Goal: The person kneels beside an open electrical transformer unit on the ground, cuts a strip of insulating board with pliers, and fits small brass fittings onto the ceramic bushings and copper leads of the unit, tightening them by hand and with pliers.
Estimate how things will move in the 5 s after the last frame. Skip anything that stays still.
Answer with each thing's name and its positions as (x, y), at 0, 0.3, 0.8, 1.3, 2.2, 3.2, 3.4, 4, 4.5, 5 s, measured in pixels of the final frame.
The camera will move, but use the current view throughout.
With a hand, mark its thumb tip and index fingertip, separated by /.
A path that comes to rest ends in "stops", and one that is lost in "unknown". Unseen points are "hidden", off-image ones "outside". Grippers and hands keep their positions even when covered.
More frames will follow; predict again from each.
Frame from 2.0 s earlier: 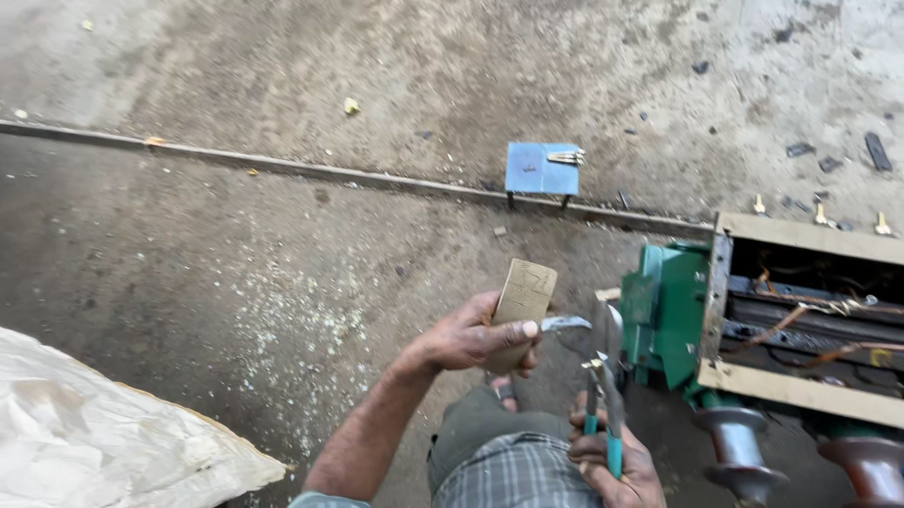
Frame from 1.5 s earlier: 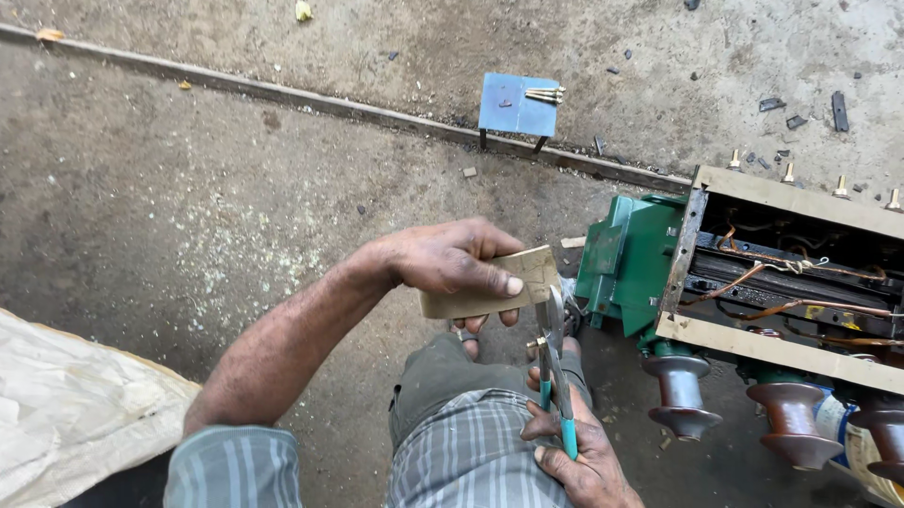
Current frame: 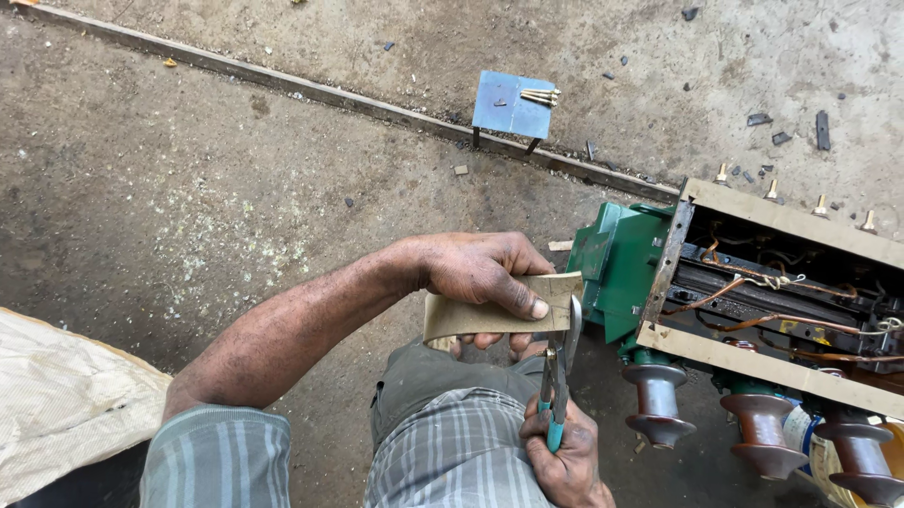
tan insulating board strip: (497, 313) (493, 335) (495, 339) (542, 379) (489, 204) (516, 224) (515, 231) (520, 236) (525, 236) (535, 242)
teal-handled tin snips: (558, 370) (560, 373) (564, 366) (608, 317) (537, 358) (544, 389) stops
left hand: (543, 313)/(553, 323) (542, 339)/(552, 348) (539, 341)/(549, 348) (543, 358)/(546, 334) (443, 194)/(524, 176) (475, 218)/(554, 218) (474, 223)/(554, 222) (481, 232)/(562, 227) (489, 231)/(569, 230) (501, 239)/(578, 240)
right hand: (531, 436)/(524, 428) (530, 431)/(521, 421) (535, 428)/(529, 420) (553, 386)/(534, 372) (529, 442)/(519, 412) (524, 480)/(510, 444) (524, 479)/(508, 446) (522, 482)/(506, 448) (528, 471)/(508, 443) (529, 456)/(518, 450)

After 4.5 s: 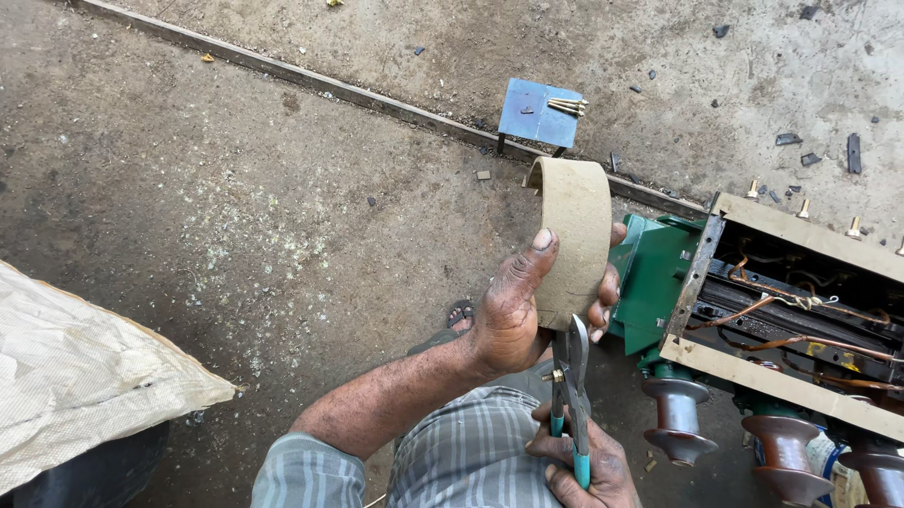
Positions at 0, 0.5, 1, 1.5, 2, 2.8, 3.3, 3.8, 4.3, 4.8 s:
tan insulating board strip: (573, 237) (583, 244) (581, 253) (580, 255) (549, 226) (555, 224) (560, 228) (569, 228) (572, 226) (523, 245)
teal-handled tin snips: (572, 392) (569, 390) (565, 389) (563, 387) (559, 384) (565, 381) (566, 382) (570, 380) (565, 376) (565, 363)
left hand: (539, 230)/(616, 234) (552, 238)/(625, 244) (546, 238)/(624, 249) (547, 238)/(621, 247) (512, 251)/(589, 199) (526, 256)/(600, 202) (541, 265)/(610, 214) (557, 268)/(612, 220) (559, 264)/(617, 219) (569, 271)/(585, 255)
right hand: (551, 476)/(533, 447) (554, 461)/(543, 453) (550, 458)/(538, 448) (550, 456)/(538, 448) (540, 456)/(540, 401) (539, 464)/(532, 404) (538, 455)/(526, 419) (549, 450)/(536, 437) (546, 444)/(537, 438) (541, 439)/(547, 384)

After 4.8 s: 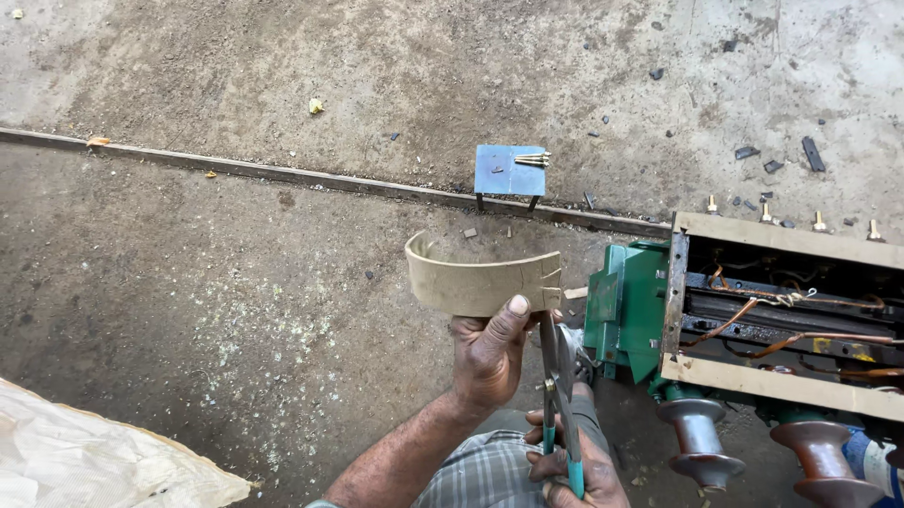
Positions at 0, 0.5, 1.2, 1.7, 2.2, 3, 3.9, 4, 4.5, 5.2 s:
tan insulating board strip: (477, 286) (489, 309) (500, 309) (502, 312) (501, 315) (499, 238) (558, 284) (558, 288) (578, 307) (575, 302)
teal-handled tin snips: (559, 395) (569, 399) (573, 397) (570, 397) (566, 397) (559, 401) (554, 409) (556, 411) (560, 423) (559, 419)
left hand: (519, 302)/(533, 285) (545, 327)/(563, 313) (551, 331)/(561, 319) (553, 336)/(565, 322) (555, 340)/(565, 329) (482, 287)/(502, 259) (519, 267)/(567, 264) (522, 271)/(568, 269) (542, 298)/(581, 303) (541, 296)/(579, 313)
right hand: (549, 476)/(546, 419) (552, 485)/(541, 426) (552, 478)/(542, 421) (550, 471)/(543, 415) (549, 470)/(534, 465) (557, 494)/(545, 480) (564, 503)/(544, 482) (566, 503)/(545, 482) outside outside/(536, 463)

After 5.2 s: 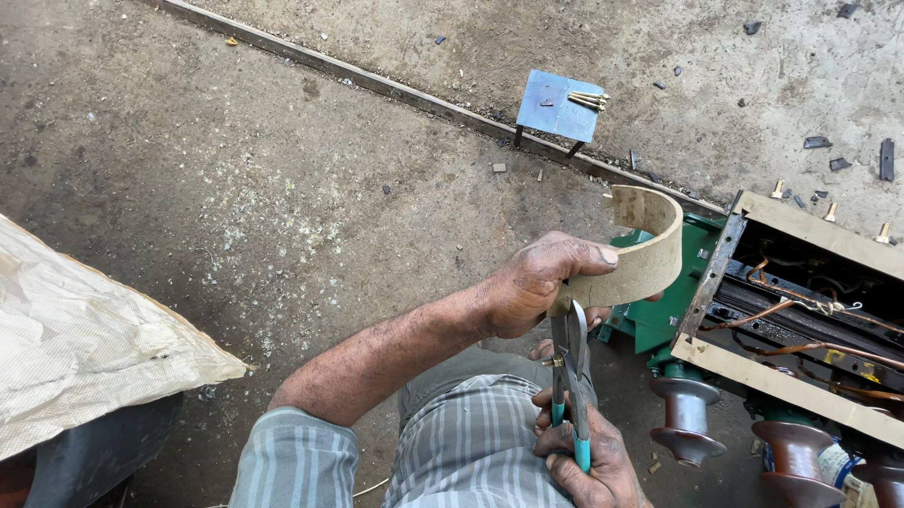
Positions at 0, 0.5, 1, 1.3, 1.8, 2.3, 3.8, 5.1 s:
tan insulating board strip: (644, 268) (652, 259) (661, 269) (606, 229) (608, 284) (584, 273) (687, 309) (755, 267)
teal-handled tin snips: (572, 378) (572, 371) (560, 368) (553, 368) (670, 328) (669, 329) (680, 425) (776, 350)
left hand: (609, 254)/(642, 281) (613, 258)/(639, 279) (604, 262)/(646, 273) (554, 219)/(611, 221) (586, 345)/(593, 285) (586, 144)/(596, 176) (700, 254)/(707, 237) (736, 228)/(725, 219)
right hand: (556, 462)/(539, 414) (558, 446)/(543, 426) (549, 430)/(544, 426) (545, 435)/(534, 420) (596, 369)/(602, 341) (624, 377)/(616, 376) (635, 388)/(621, 390) (742, 312)/(728, 329)

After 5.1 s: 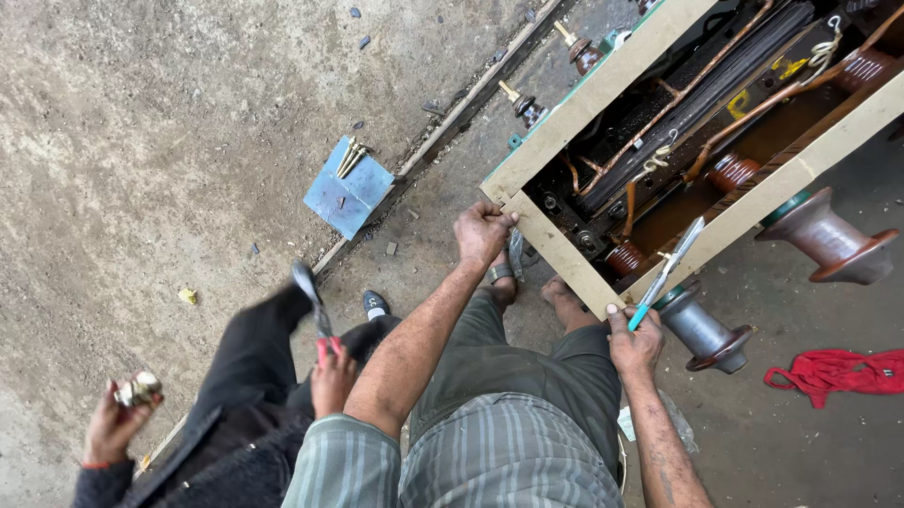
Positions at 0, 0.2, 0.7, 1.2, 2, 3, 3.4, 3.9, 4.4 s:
teal-handled tin snips: (665, 274) (663, 271) (656, 267) (648, 268) (692, 302) (679, 292) (729, 356) (865, 447) (754, 397)
left hand: (520, 207)/(506, 210) (520, 209)/(497, 211) (511, 188)/(491, 162) (509, 187)/(488, 160) (594, 298)/(634, 272) (590, 297)/(628, 275) (589, 310)/(623, 270) (675, 355)/(657, 323) (715, 424)/(687, 381)
right hand: (605, 287)/(617, 297) (604, 285)/(616, 297) (600, 283)/(618, 291) (600, 284)/(617, 281) (635, 301)/(645, 298) (622, 289)/(640, 300) (671, 358)/(669, 363) (800, 467)/(791, 456) (755, 456)/(749, 441)

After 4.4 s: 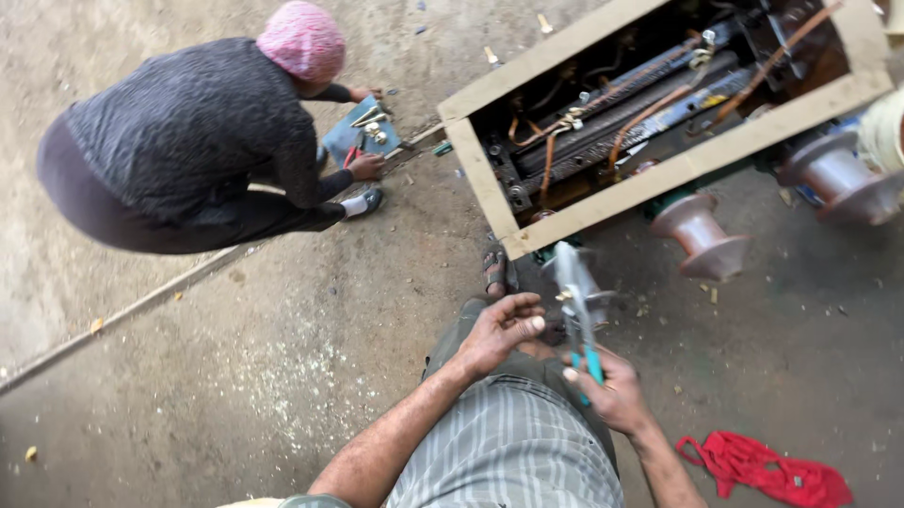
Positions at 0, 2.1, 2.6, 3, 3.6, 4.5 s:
teal-handled tin snips: (579, 313) (417, 258) (413, 208) (401, 183) (362, 145) (362, 145)
red-handled pliers: (356, 144) (356, 144) (364, 146) (355, 147) (336, 243) (411, 322)
bunch of brass bolts: (367, 116) (360, 114) (369, 174) (362, 170) (332, 279) (410, 327)
left hand: (539, 322)/(538, 297) (357, 110)/(359, 104) (376, 167)/(362, 150) (361, 166)/(347, 144) (348, 248)/(352, 250) (410, 318)/(432, 306)
right hand: (569, 372)/(570, 362) (402, 277)/(405, 276) (401, 225)/(407, 226) (392, 196)/(399, 197) (348, 196)/(365, 193) (424, 362)/(440, 331)

